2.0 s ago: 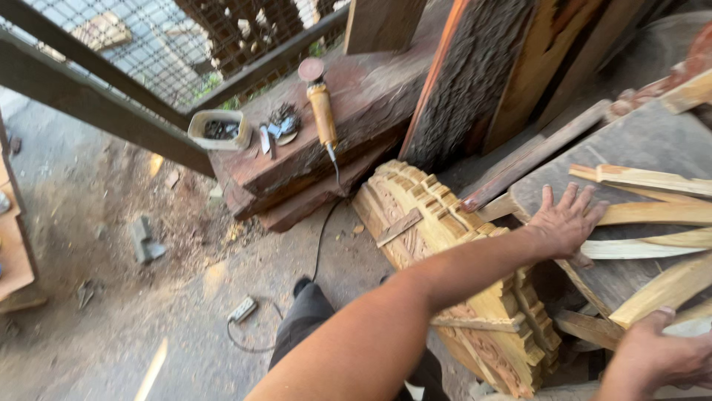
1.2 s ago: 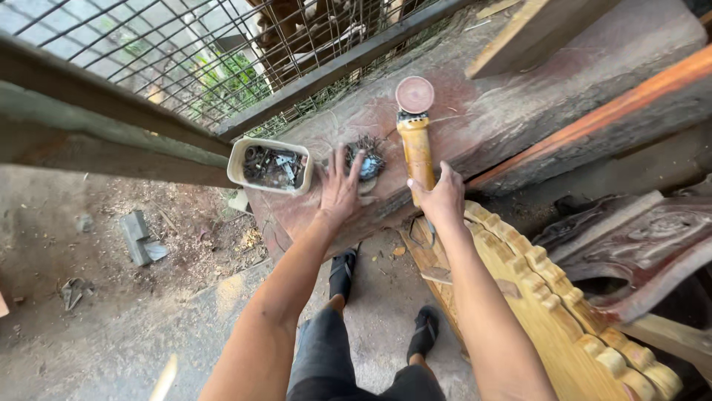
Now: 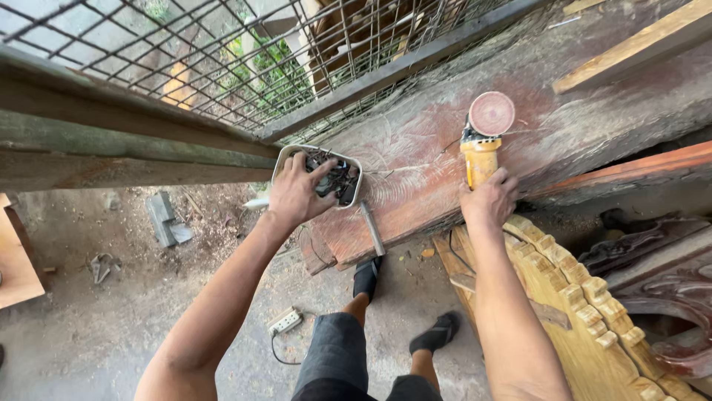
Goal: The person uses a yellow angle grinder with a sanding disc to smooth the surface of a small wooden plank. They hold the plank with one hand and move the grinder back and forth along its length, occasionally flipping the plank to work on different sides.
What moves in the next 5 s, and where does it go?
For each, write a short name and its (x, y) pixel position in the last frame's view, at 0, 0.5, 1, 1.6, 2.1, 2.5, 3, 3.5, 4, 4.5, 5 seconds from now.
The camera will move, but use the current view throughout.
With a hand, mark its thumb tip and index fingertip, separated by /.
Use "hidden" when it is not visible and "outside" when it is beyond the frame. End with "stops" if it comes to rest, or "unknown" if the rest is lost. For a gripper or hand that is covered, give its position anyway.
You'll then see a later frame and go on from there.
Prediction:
yellow angle grinder: (482, 159) (488, 173) (488, 173) (488, 173) hidden hidden hidden (575, 234) (535, 250) outside outside
white tube with red print: (257, 203) (283, 203) (233, 194) (183, 184) (183, 184) (173, 192) (246, 278) (458, 248) (336, 177) stops
flat brown stick: (373, 228) (373, 228) (373, 228) (373, 228) (341, 252) (277, 319) (587, 397) (450, 236) (373, 146) stops
left hand: (337, 199)/(338, 160) (340, 229)/(335, 215) (333, 218)/(329, 215) (262, 281)/(256, 277) (200, 267)/(199, 265) (168, 210)/(143, 211) (250, 310)/(249, 295) (469, 287)/(480, 263) (504, 369)/(498, 312) outside outside
right hand: (463, 187)/(505, 169) (403, 183)/(395, 175) (377, 175)/(379, 169) (298, 270)/(298, 261) (341, 255)/(350, 258) (276, 322)/(283, 310) (589, 395)/(601, 390) (565, 270)/(614, 258) (550, 295)/(557, 274) outside outside

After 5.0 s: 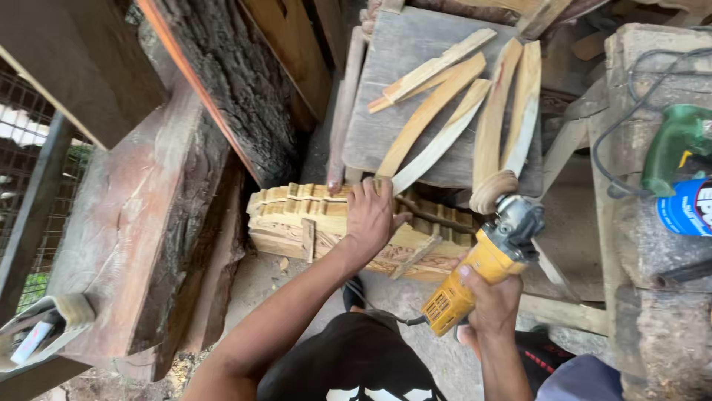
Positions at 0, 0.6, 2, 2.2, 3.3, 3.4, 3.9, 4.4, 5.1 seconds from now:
yellow angle grinder: (486, 264) (475, 291) (228, 334) (229, 332) (213, 340) (209, 346) (236, 288) (252, 237) (262, 221)
curved pale wooden plank: (443, 138) (256, 230) (176, 302) (176, 302) (179, 301) (180, 301) (182, 299) (185, 293) (190, 286)
left hand: (402, 216)/(383, 187) (221, 321)/(200, 307) (276, 398)/(253, 383) outside/(192, 390) (186, 358)/(171, 346) (187, 358)/(172, 346) (186, 357)/(173, 345) (187, 351)/(176, 341) (190, 347)/(177, 339)
right hand: (461, 272)/(470, 250) (457, 307)/(458, 283) (213, 356)/(213, 340) (216, 354)/(214, 336) (203, 370)/(204, 346) (198, 375)/(197, 350) (234, 308)/(232, 288) (253, 251)/(252, 237) (264, 239)/(264, 224)

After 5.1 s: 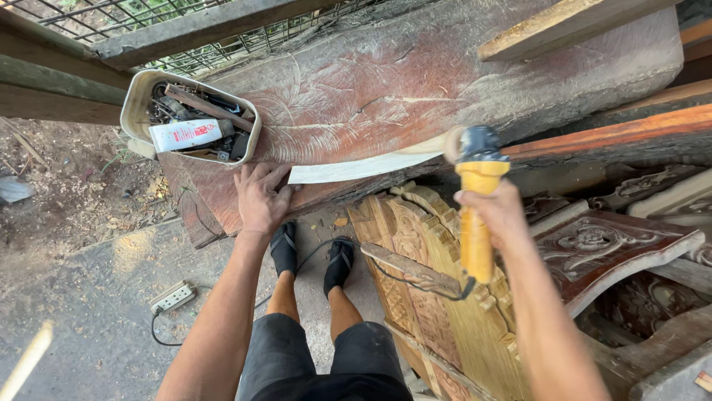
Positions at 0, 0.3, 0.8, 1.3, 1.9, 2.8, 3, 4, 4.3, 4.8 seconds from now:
yellow angle grinder: (478, 189) (458, 196) (390, 222) (450, 233) (384, 255) (333, 247) (331, 243) (336, 235) (350, 227) (359, 238)
curved pale wooden plank: (376, 165) (375, 167) (380, 164) (363, 174) (342, 171) stops
left hand: (292, 185)/(290, 167) (290, 187)/(291, 167) (292, 189)/(291, 168) (301, 196)/(287, 172) (281, 206)/(270, 181) (271, 214)/(267, 186) stops
right hand: (458, 201)/(467, 184) (439, 204)/(445, 188) (378, 237)/(386, 215) (431, 236)/(440, 221) (360, 265)/(375, 238) (312, 263)/(326, 234) (310, 260)/(324, 233) (315, 251)/(328, 228) (329, 241)/(345, 216) (339, 250)/(352, 227)

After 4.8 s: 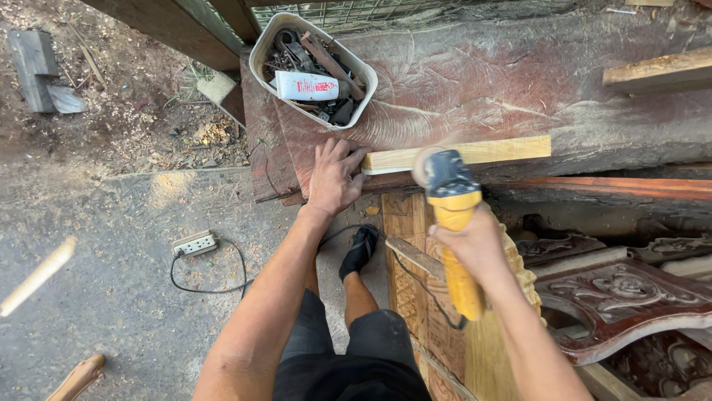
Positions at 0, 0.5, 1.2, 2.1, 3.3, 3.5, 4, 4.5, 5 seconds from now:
yellow angle grinder: (455, 222) (426, 228) (484, 211) (490, 205) (505, 207) (439, 218) (510, 216) (460, 211) (446, 214)
right hand: (432, 228)/(447, 210) (406, 238)/(418, 217) (459, 216)/(476, 201) (469, 215)/(478, 194) (480, 209)/(497, 198) (416, 227)/(427, 206) (483, 221)/(505, 206) (436, 223)/(447, 203) (422, 223)/(434, 204)

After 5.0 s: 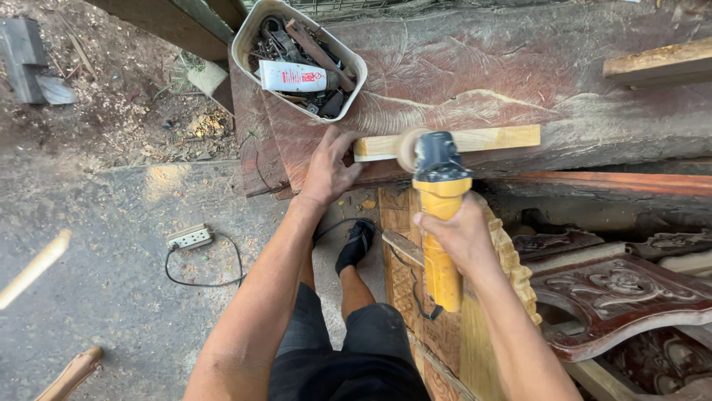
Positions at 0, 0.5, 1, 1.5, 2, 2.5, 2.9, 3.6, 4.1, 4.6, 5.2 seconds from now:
yellow angle grinder: (442, 209) (436, 204) (417, 201) (518, 217) (459, 232) (489, 215) (463, 212) (481, 208) (516, 200) (499, 205) (481, 198)
curved pale wooden plank: (454, 141) (450, 143) (447, 144) (450, 147) (422, 154) (408, 150) (407, 152) (405, 153) (412, 149) (407, 147) (406, 148)
left hand: (361, 164)/(362, 136) (361, 166)/(360, 135) (354, 165)/(360, 138) (363, 165)/(365, 133) (347, 174)/(362, 148) (340, 163)/(346, 141) (351, 172)/(344, 140) (350, 171)/(338, 147) stops
right hand: (417, 218)/(430, 198) (412, 215)/(423, 192) (396, 214)/(407, 189) (494, 219)/(514, 205) (435, 237)/(452, 215) (467, 218)/(478, 199) (440, 220)/(450, 201) (457, 214)/(468, 198) (494, 204)/(509, 191) (477, 212)/(490, 193) (462, 207)/(470, 190)

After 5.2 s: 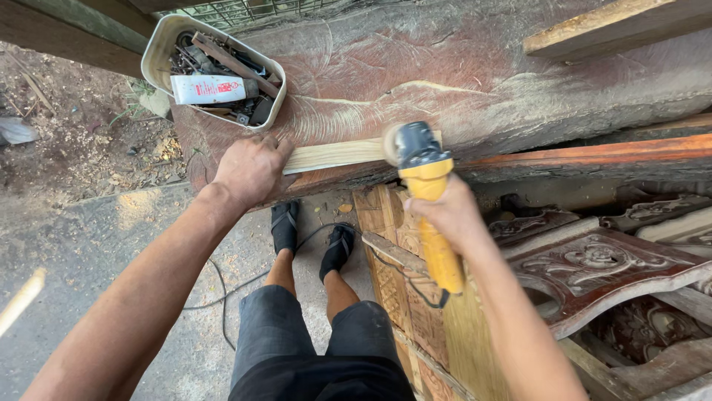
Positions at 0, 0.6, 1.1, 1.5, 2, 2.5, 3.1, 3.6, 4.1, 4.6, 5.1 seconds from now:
yellow angle grinder: (429, 193) (400, 196) (464, 191) (369, 213) (440, 214) (364, 225) (431, 219) (335, 216) (485, 202) (386, 225) (335, 215)
curved pale wooden plank: (349, 153) (348, 153) (355, 151) (343, 154) (350, 155) (352, 151) (348, 154) (343, 154) (354, 152) (375, 148) (366, 151)
left hand: (294, 177)/(280, 154) (293, 177)/(279, 156) (293, 180)/(277, 159) (289, 178)/(274, 161) (281, 186)/(271, 165) (276, 181)/(274, 164) (263, 190)/(255, 164) (259, 193)/(256, 165) (280, 187)/(263, 167) (288, 178)/(280, 154) (281, 177)/(277, 154)
right hand: (411, 205)/(420, 186) (381, 210)/(390, 190) (438, 197)/(454, 180) (351, 225)/(360, 200) (413, 219)/(424, 200) (341, 239)/(353, 210) (408, 228)/(419, 209) (314, 236)/(321, 206) (456, 205)/(469, 186) (362, 236)/(378, 210) (315, 231)/(333, 198)

